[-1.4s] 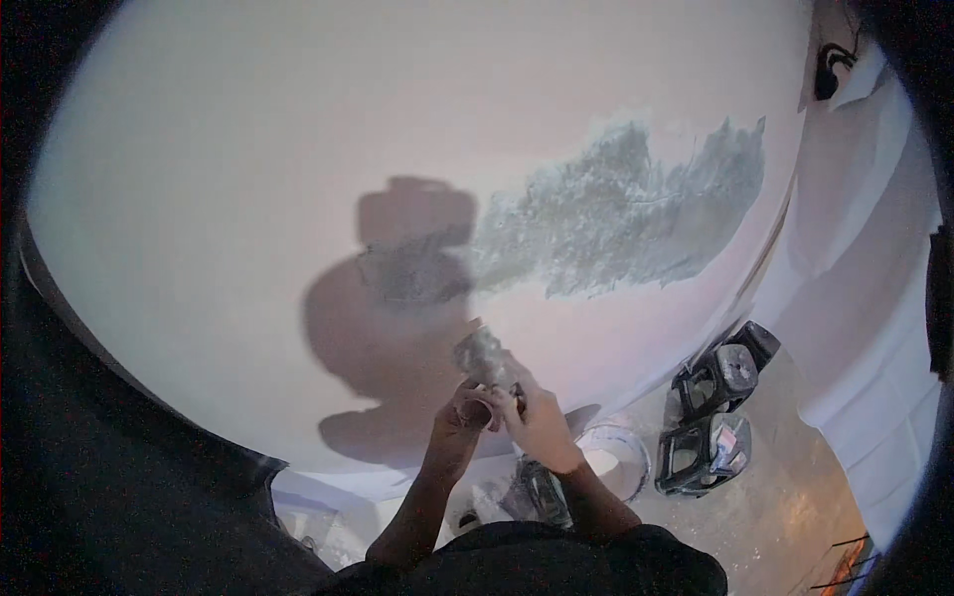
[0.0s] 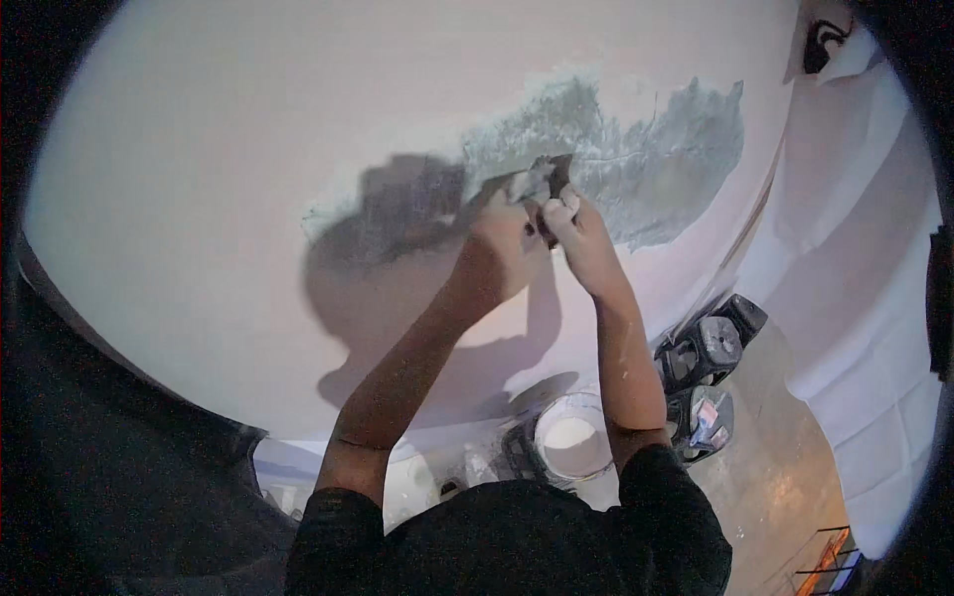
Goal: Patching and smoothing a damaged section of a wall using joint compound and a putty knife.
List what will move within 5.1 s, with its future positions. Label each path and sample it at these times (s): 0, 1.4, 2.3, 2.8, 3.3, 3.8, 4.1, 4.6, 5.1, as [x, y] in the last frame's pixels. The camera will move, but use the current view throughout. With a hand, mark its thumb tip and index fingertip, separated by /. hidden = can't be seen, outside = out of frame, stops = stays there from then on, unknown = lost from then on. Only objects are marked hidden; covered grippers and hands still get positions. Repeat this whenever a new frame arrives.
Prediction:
putty knife with orange handle: [549, 194] [373, 241] [375, 255] [309, 302] [336, 327] [321, 336] [323, 341] [407, 235] [462, 242]
sheet of sandpaper: [534, 226] [587, 127] [441, 220] [508, 183] [404, 249] [538, 215] [525, 168] [571, 111] [582, 152]
left hand: [550, 225]/[537, 217] [383, 260]/[393, 241] [359, 265]/[368, 241] [320, 305]/[312, 280] [348, 326]/[345, 310] [329, 333]/[326, 318] [336, 343]/[333, 323] [433, 221]/[433, 204] [459, 211]/[457, 206]
right hand: [535, 206]/[536, 183] [558, 155]/[550, 125] [468, 219]/[470, 193] [435, 226]/[440, 213] [433, 256]/[426, 236] [489, 236]/[493, 216] [538, 162]/[534, 153] [542, 147]/[544, 122] [569, 192]/[555, 157]

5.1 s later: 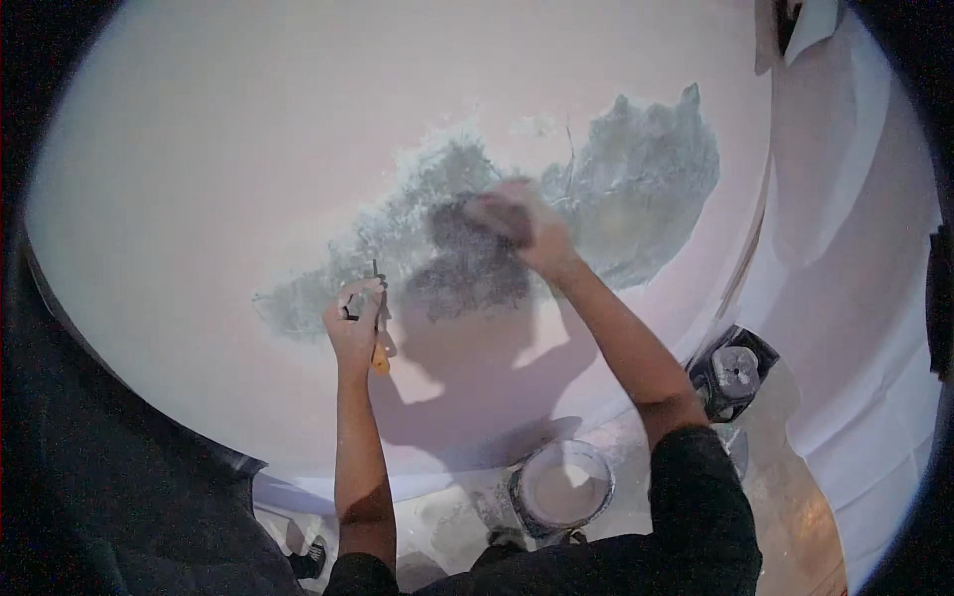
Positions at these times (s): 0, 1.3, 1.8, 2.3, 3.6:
putty knife with orange handle: [379, 316] [518, 259] [527, 257] [530, 252] [507, 352]
sheet of sandpaper: [499, 209] [597, 178] [645, 106] [607, 210] [583, 283]
left hand: [374, 288]/[373, 283] [526, 246]/[529, 237] [527, 237]/[522, 224] [516, 235]/[518, 228] [502, 333]/[500, 327]
right hand: [489, 253]/[472, 220] [607, 184]/[597, 164] [617, 148]/[607, 124] [617, 225]/[607, 205] [575, 299]/[568, 282]

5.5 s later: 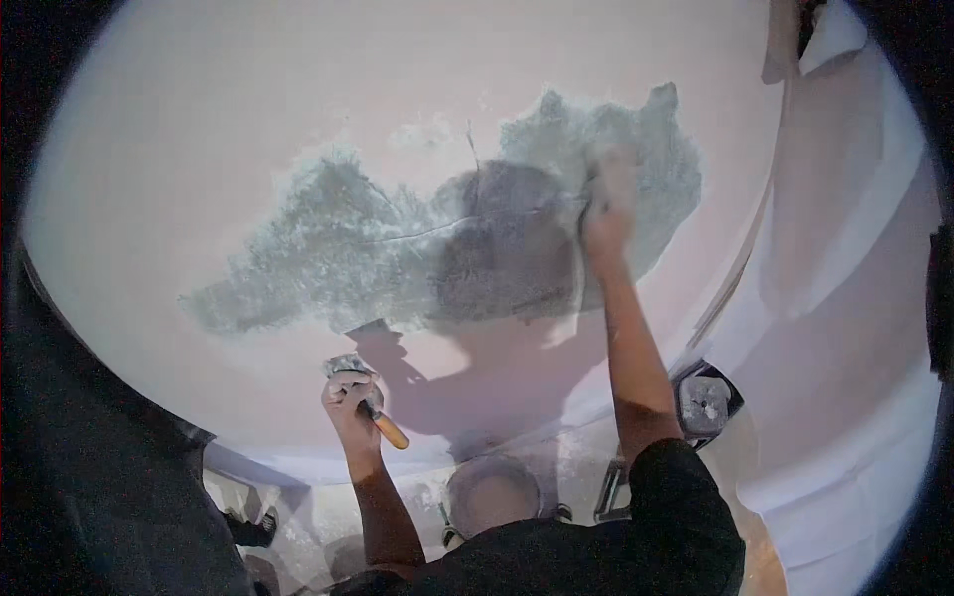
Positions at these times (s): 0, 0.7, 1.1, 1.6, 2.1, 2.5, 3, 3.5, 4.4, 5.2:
putty knife with orange handle: [365, 404] [422, 388] [478, 404] [482, 366] [470, 263] [450, 249] [449, 242] [455, 252] [460, 253] [480, 419]
sheet of sandpaper: [611, 167] [451, 310] [480, 393] [466, 341] [384, 253] [337, 260] [338, 268] [344, 271] [382, 322] [433, 416]
left hand: [365, 386]/[362, 381] [414, 369]/[420, 365] [456, 381]/[472, 373] [456, 338]/[464, 327] [357, 256]/[381, 247] [293, 271]/[339, 252] [286, 263]/[340, 267] [286, 261]/[338, 268] [359, 311]/[395, 297] [409, 414]/[420, 416]
right hand: [589, 184]/[590, 169] [448, 332]/[433, 303] [473, 424]/[464, 405] [483, 377]/[511, 321] [474, 277]/[476, 227] [462, 283]/[461, 227] [465, 278]/[464, 222] [465, 282]/[466, 240] [467, 280]/[465, 238] [486, 420]/[497, 434]

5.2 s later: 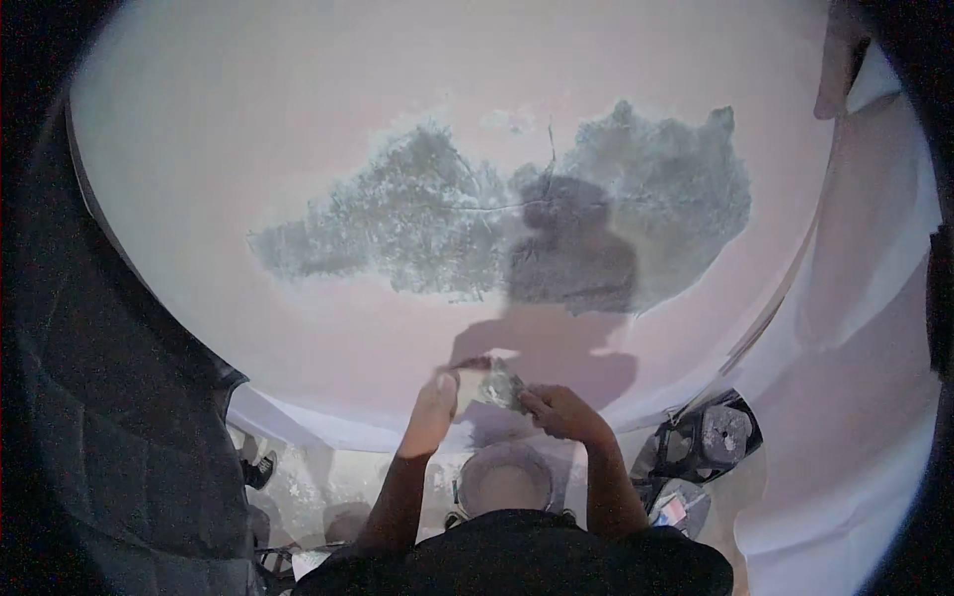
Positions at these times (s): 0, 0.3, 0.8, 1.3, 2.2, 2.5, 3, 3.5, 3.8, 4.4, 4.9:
putty knife with orange handle: [516, 393] [527, 419] [550, 268] [548, 246] [546, 246] [552, 249] [553, 245] [547, 249] [543, 245] [548, 250] [551, 252]
sheet of sandpaper: [471, 384] [490, 414] [483, 419] [471, 410] [457, 398] [463, 390] [451, 357] [438, 342] [437, 335] [445, 348] [431, 348]
left hand: [449, 378]/[458, 383] [481, 424]/[484, 419] [461, 415]/[483, 414] [453, 404]/[475, 407] [440, 392]/[458, 391] [444, 385]/[460, 381] [429, 351]/[450, 336] [410, 338]/[441, 331] [418, 331]/[440, 322] [420, 344]/[446, 340] [408, 345]/[426, 334]
right hand: [522, 395]/[529, 411] [532, 420]/[538, 428] [531, 238]/[539, 249] [526, 201]/[540, 214] [526, 194]/[543, 216] [529, 197]/[541, 219] [531, 195]/[547, 214] [525, 191]/[538, 211] stops

